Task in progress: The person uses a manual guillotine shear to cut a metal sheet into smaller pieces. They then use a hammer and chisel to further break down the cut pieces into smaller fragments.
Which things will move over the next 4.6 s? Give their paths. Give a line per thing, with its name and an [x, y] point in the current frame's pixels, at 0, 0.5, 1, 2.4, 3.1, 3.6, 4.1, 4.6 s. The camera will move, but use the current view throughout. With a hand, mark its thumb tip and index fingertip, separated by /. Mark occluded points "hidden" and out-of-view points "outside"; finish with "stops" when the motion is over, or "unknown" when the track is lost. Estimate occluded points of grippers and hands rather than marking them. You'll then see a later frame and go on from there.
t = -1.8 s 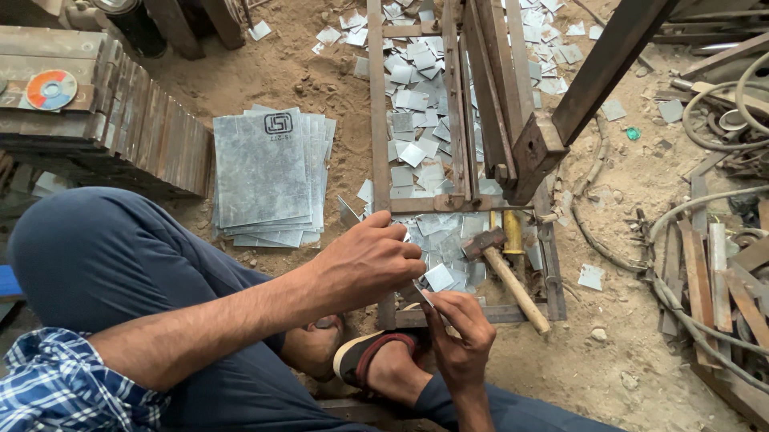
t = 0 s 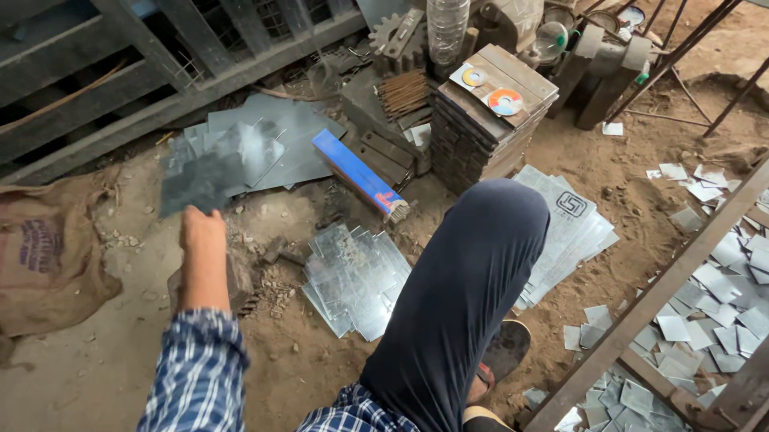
left hand: [186, 200]/[190, 204] [366, 79]/[370, 77] [676, 139]/[700, 149] [590, 148]/[642, 146] [694, 345]/[663, 321] [657, 276]/[663, 269] [604, 224]/[608, 229] outside

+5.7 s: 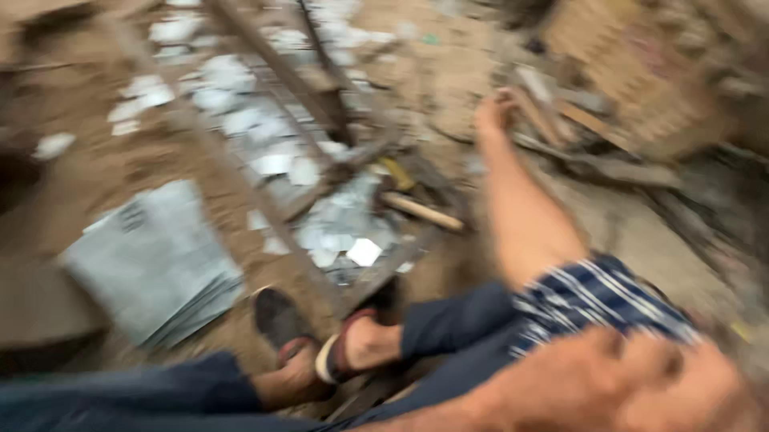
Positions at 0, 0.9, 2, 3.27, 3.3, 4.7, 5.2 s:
wooden-handled hammer: [408, 206] [408, 206] [410, 184] [355, 237] [348, 242] [317, 218] [301, 228]
left hand: [617, 383]/[647, 354] [245, 136]/[241, 134] [254, 116]/[255, 120] [273, 248]/[264, 251] [273, 248]/[263, 251] [267, 246]/[260, 250] [265, 243]/[257, 245]
right hand: [515, 97]/[496, 85] [429, 214]/[440, 179] [424, 196]/[429, 170] [368, 249]/[362, 219] [361, 253]/[353, 223] [329, 235]/[319, 207] [317, 241]/[302, 214]

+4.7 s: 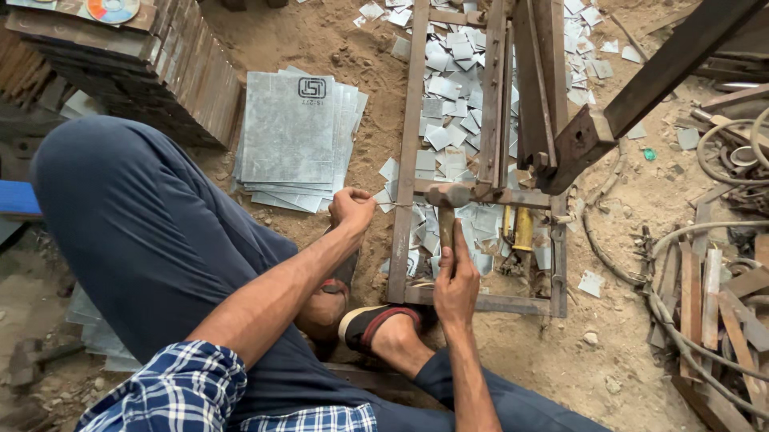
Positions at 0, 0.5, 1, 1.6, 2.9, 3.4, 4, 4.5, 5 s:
wooden-handled hammer: [447, 223] [422, 217] [434, 223] [421, 216] [420, 219] [446, 219] [419, 220] [443, 216] [447, 247]
left hand: [375, 201]/[368, 199] [378, 198]/[370, 194] [373, 198]/[367, 194] [378, 200]/[373, 200] [391, 215]/[386, 212] [386, 216]/[381, 215] [389, 218]/[385, 218] [385, 218]/[377, 219] [394, 194]/[387, 197]
right hand: [446, 245]/[458, 217] [428, 239]/[436, 209] [437, 243]/[448, 214] [423, 242]/[431, 209] [422, 244]/[430, 214] [447, 246]/[458, 215] [420, 246]/[429, 213] [444, 240]/[453, 211] [450, 262]/[458, 240]

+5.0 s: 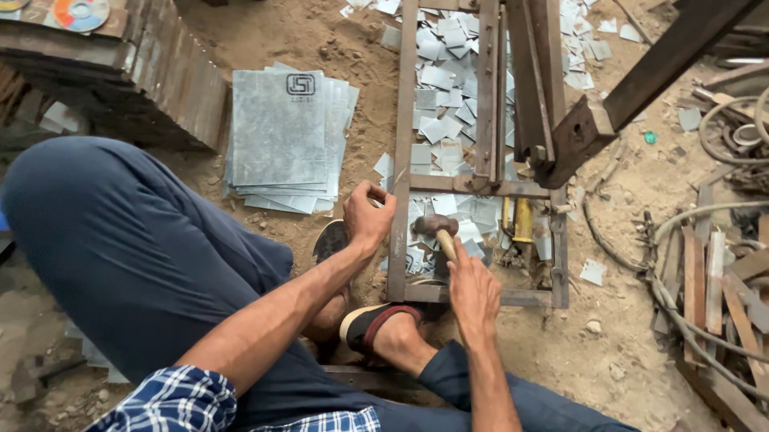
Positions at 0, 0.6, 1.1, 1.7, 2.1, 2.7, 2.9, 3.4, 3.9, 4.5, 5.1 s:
wooden-handled hammer: [447, 246] [519, 257] stops
thin metal wire: [392, 190] [466, 251] [471, 250] [469, 250] [469, 253] [461, 254] stops
left hand: [390, 195]/[384, 198] [451, 252]/[448, 243] [450, 251]/[450, 240] [464, 251]/[467, 245] [465, 256]/[465, 249] [452, 254]/[449, 254] [448, 254]/[446, 253] [458, 254]/[459, 251] [455, 255]/[455, 250] [456, 258]/[455, 251] [454, 257]/[457, 258]
right hand: [450, 261]/[457, 239] [486, 278]/[507, 242] [482, 259]/[484, 256] [467, 261]/[472, 249] [470, 260]/[470, 253] [465, 260]/[467, 251] [464, 260]/[465, 253] [467, 258]/[463, 253] [461, 255]/[461, 253] [463, 254]/[464, 253] [465, 256]/[458, 253]

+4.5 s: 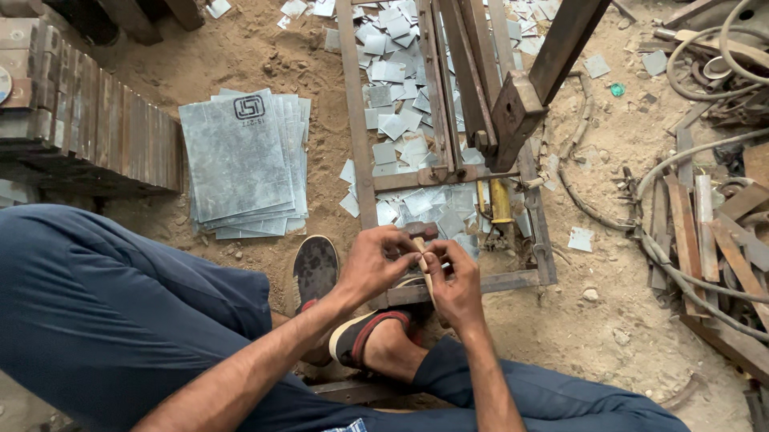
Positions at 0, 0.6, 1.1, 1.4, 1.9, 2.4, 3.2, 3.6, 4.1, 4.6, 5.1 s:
left hand: [418, 257]/[417, 250] [416, 257]/[421, 256] [417, 256]/[424, 258] [404, 247]/[407, 246] [401, 250]/[406, 246] [406, 260]/[405, 243] [403, 259]/[400, 247] [401, 256]/[399, 250] [412, 263]/[413, 258] [407, 256]/[408, 259] [409, 255]/[410, 260]
right hand: [425, 253]/[427, 251] [428, 253]/[421, 251] [439, 256]/[430, 258] [493, 237]/[490, 234] [423, 254]/[419, 244] [428, 253]/[424, 246] [448, 245]/[444, 241] [443, 247]/[441, 243] [422, 256]/[418, 252] stops

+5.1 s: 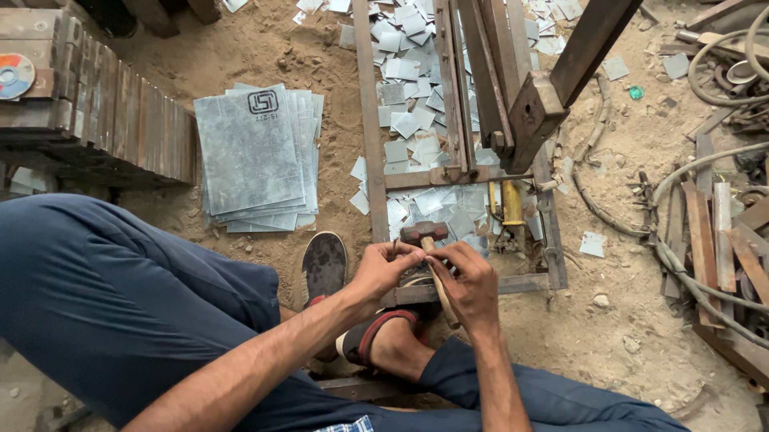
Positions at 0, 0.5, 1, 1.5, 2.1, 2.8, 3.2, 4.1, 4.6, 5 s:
right hand: [429, 258]/[431, 250] [438, 256]/[432, 259] [420, 271]/[423, 257] [427, 260]/[429, 252] [430, 254]/[433, 251] [431, 263]/[431, 266] [431, 258]/[429, 248] [432, 258]/[433, 248] [431, 263]/[430, 253] [440, 259]/[438, 256]

